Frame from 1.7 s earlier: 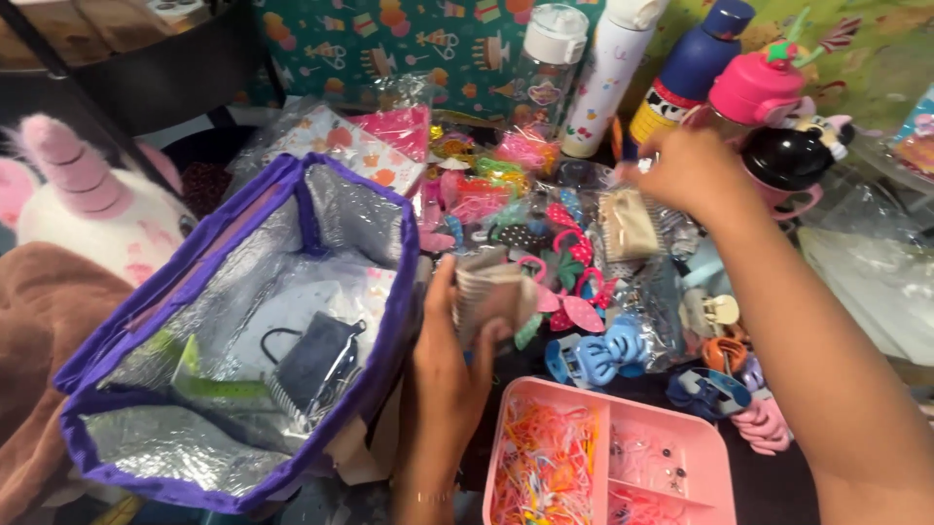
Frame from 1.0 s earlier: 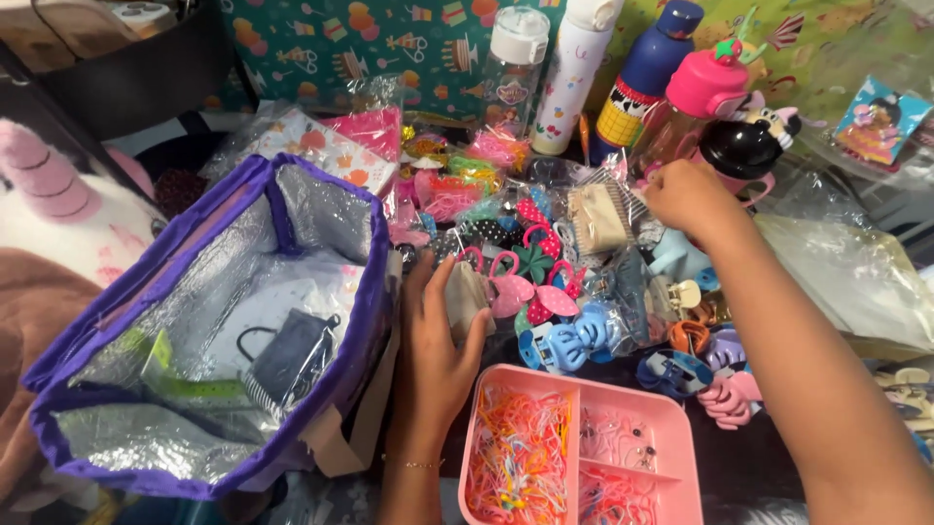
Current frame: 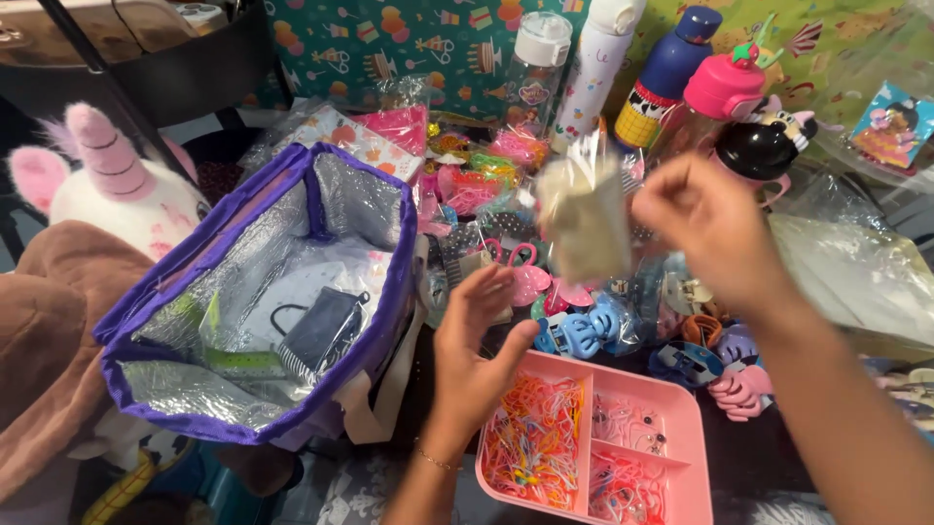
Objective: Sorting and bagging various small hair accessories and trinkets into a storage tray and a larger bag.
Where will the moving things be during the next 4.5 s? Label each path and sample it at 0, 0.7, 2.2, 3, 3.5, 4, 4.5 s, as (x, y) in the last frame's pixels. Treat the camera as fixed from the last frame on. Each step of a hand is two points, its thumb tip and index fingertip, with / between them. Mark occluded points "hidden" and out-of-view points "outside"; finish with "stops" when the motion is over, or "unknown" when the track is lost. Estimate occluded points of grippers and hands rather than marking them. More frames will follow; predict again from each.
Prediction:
cream striped zipper pouch in clear wrapper: (587, 222) (642, 363) (655, 347) (663, 349) (678, 354) (677, 360) (662, 375)
left hand: (530, 322)/(499, 271) (582, 348)/(589, 356) (614, 379)/(598, 357) (600, 351)/(587, 358) (596, 361)/(600, 367) (621, 370)/(605, 348) (608, 372)/(602, 374)
right hand: (637, 205)/(646, 203) (637, 385)/(653, 341) (692, 357)/(691, 309) (713, 355)/(707, 325) (731, 359)/(727, 329) (711, 371)/(723, 334) (706, 390)/(707, 339)

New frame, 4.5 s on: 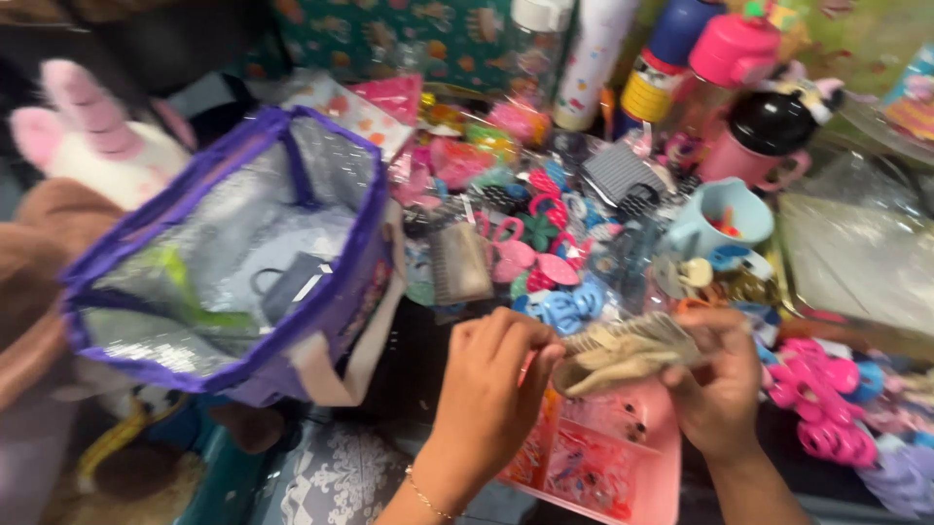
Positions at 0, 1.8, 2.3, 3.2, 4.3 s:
cream striped zipper pouch in clear wrapper: (623, 356) (595, 369) (616, 360) (620, 348) (623, 338)
left hand: (559, 348)/(555, 350) (531, 382)/(545, 354) (514, 348)/(516, 338) (536, 356)/(538, 342) (539, 350)/(534, 343)

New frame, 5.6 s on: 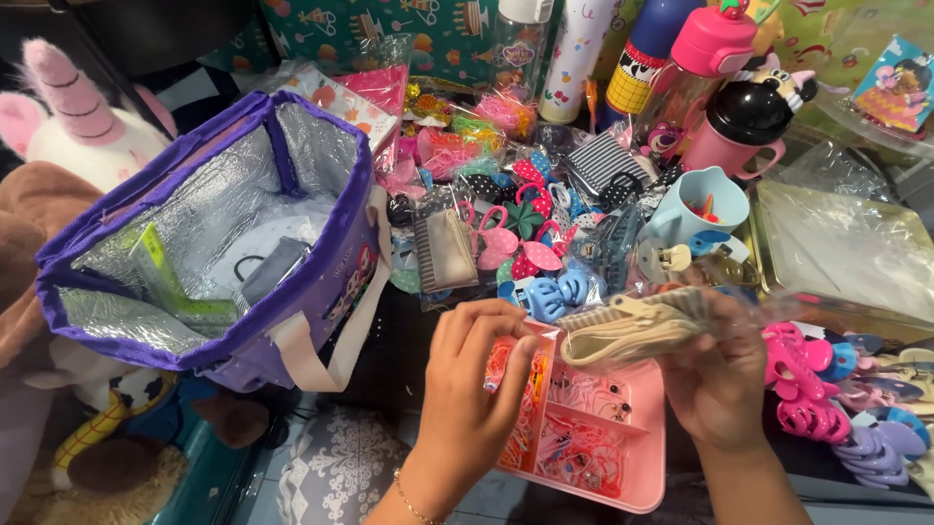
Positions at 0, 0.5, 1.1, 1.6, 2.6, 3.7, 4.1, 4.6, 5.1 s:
cream striped zipper pouch in clear wrapper: (633, 328) (602, 319) (609, 357) (614, 374) (630, 375) (557, 368) (577, 383) (570, 387) (579, 384)
left hand: (526, 341)/(528, 337) (517, 335)/(521, 334) (554, 363)/(552, 347) (566, 413)/(545, 398) (567, 406)/(558, 360) (590, 407)/(566, 330) (581, 411)/(571, 355) (601, 417)/(587, 357) (591, 399)/(584, 369)
right hand: (699, 342)/(698, 297) (662, 328)/(666, 271) (647, 351)/(642, 324) (653, 363)/(660, 340) (685, 365)/(695, 353) (602, 374)/(603, 375) (616, 393)/(611, 347) (611, 387)/(610, 367) (624, 376)/(618, 369)

